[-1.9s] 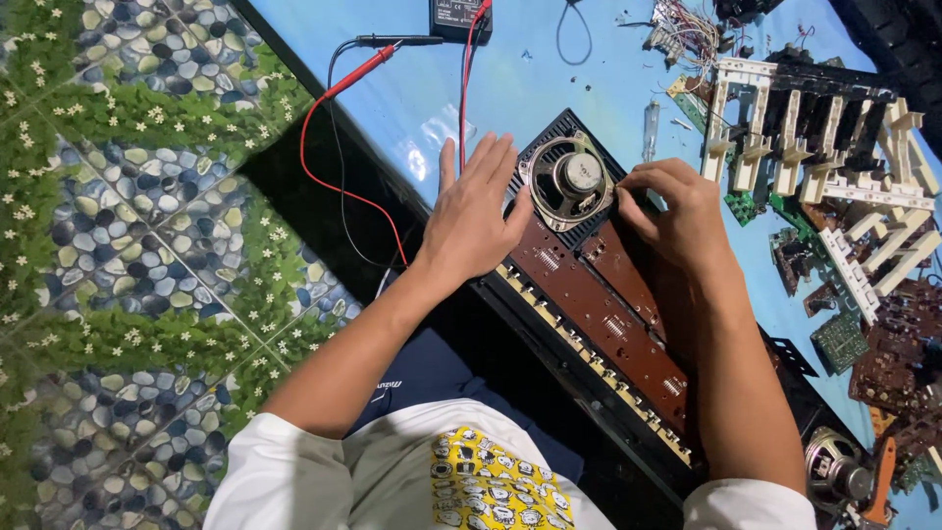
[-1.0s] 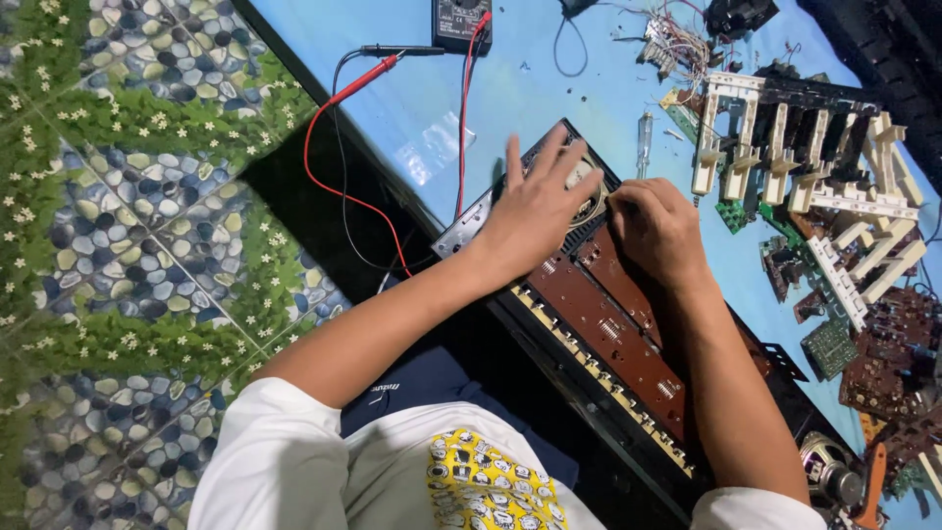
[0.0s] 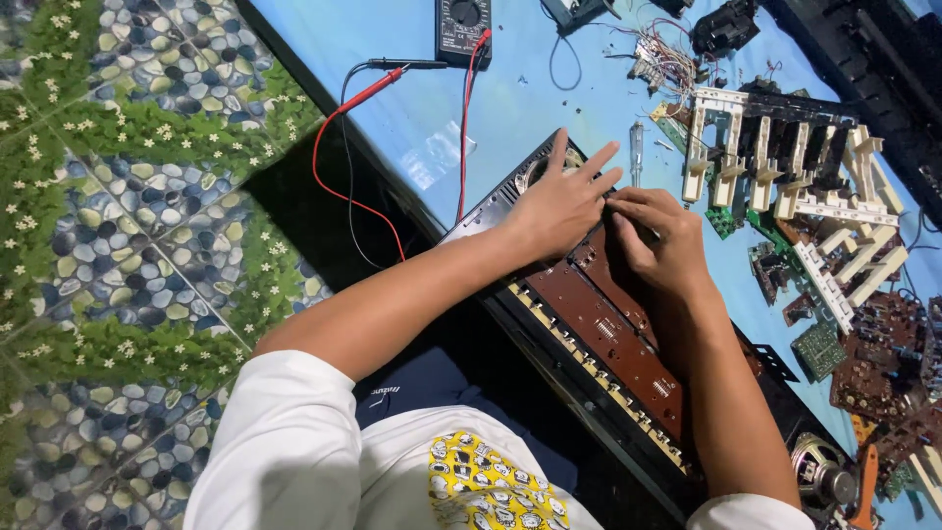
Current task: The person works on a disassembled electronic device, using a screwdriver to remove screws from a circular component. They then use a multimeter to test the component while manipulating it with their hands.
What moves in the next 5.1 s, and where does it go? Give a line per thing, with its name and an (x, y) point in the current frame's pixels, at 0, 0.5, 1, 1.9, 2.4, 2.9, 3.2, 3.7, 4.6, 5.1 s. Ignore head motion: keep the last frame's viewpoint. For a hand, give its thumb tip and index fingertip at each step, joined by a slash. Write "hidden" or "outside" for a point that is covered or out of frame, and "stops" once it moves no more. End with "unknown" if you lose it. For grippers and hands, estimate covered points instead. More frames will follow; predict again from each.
clear-handled screwdriver: (636, 158) (636, 158) (630, 151) (666, 186) (667, 185) (664, 187) (665, 187) (664, 188) (664, 190) (642, 189)
right hand: (617, 214)/(612, 203) (649, 187)/(670, 163) (621, 171)/(638, 158) (654, 186)/(711, 146) (658, 184)/(712, 153) (655, 188)/(702, 164) (659, 189)/(702, 168) (664, 188)/(706, 168) (653, 188)/(701, 178) (628, 185)/(664, 167)

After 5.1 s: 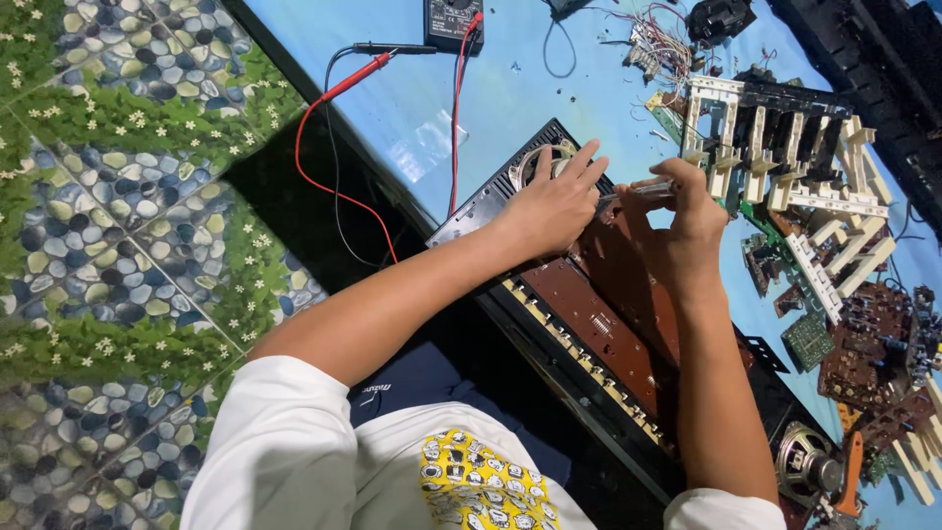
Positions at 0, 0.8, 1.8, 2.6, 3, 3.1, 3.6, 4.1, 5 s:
left hand: (579, 205)/(579, 190) (575, 210)/(579, 190) (565, 201)/(598, 168) (555, 201)/(589, 156) (562, 217)/(579, 159) (558, 229)/(572, 170) (550, 238)/(550, 174) (547, 238)/(547, 182) (547, 231)/(542, 191)
right hand: (624, 182)/(661, 165) (627, 177)/(642, 133) (633, 167)/(658, 127) (637, 167)/(663, 135) (635, 169)/(676, 123) (637, 165)/(686, 116) (646, 169)/(694, 117) (646, 168)/(683, 122) (641, 157)/(685, 113)

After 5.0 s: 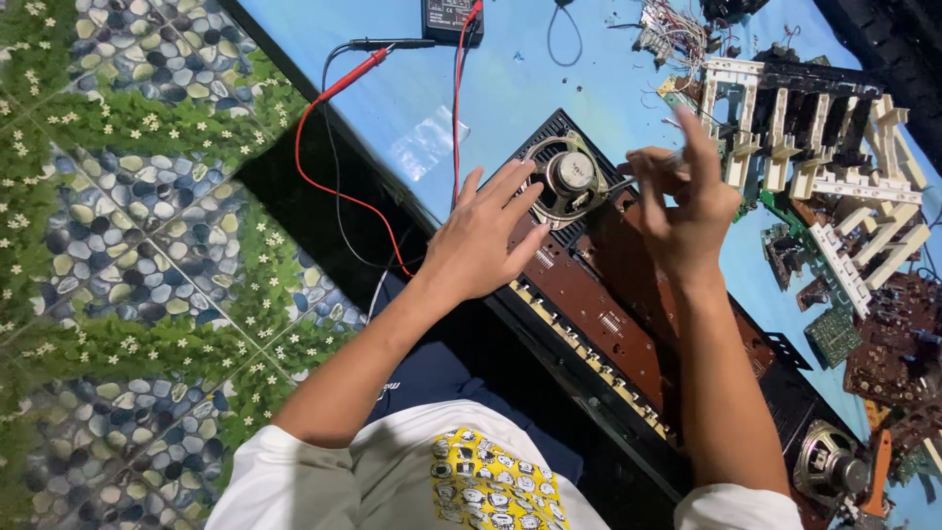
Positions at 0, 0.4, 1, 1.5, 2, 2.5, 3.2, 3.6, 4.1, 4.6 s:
clear-handled screwdriver: (648, 174) (665, 87) (600, 78) (540, 137) (522, 147) (525, 121) (546, 108) (560, 106) (557, 107) (593, 114)
left hand: (546, 229)/(540, 188) (538, 228)/(535, 187) (531, 227)/(508, 183) (529, 227)/(508, 183) (528, 224)/(509, 181) (526, 225)/(507, 181) (534, 210)/(508, 153) (535, 203)/(511, 150) (537, 197)/(514, 149) (538, 196)/(512, 146)
right hand: (641, 150)/(682, 103) (647, 101)/(650, 81) (587, 93)/(592, 97) (545, 156)/(541, 146) (525, 162)/(523, 150) (522, 156)/(535, 144) (525, 157)/(560, 138) (539, 147)/(567, 135) (534, 147)/(559, 139) (600, 90)/(590, 86)

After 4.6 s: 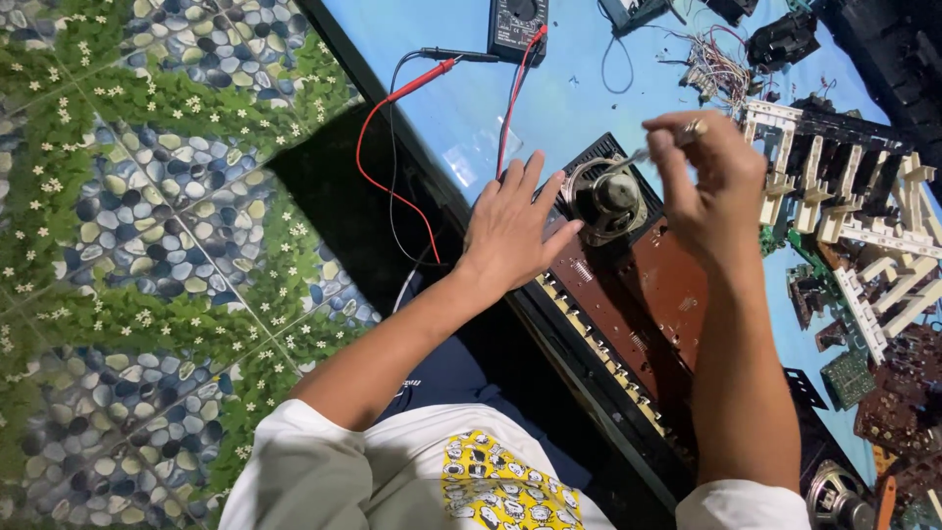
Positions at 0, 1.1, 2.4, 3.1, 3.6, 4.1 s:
clear-handled screwdriver: (648, 152) (619, 166) (586, 167) (595, 155) stops
left hand: (579, 223)/(556, 172) (576, 224)/(559, 174) (581, 225)/(558, 172) (564, 229)/(538, 170) (563, 228)/(536, 188) (562, 229)/(536, 192)
right hand: (658, 130)/(648, 126) (615, 153)/(620, 134) (578, 159)/(569, 128) (584, 152)/(603, 109) (601, 160)/(616, 95) (581, 151)/(604, 107)

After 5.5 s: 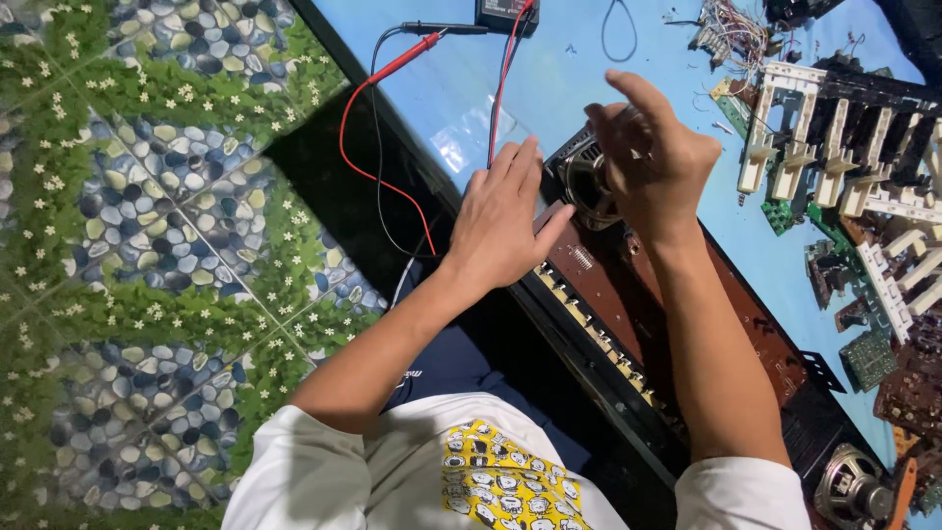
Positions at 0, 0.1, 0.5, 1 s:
clear-handled screwdriver: (612, 124) (621, 126) (729, 72) (644, 74)
right hand: (591, 116)/(614, 72) (594, 116)/(635, 63) (704, 72)/(709, 50) (622, 79)/(635, 77)

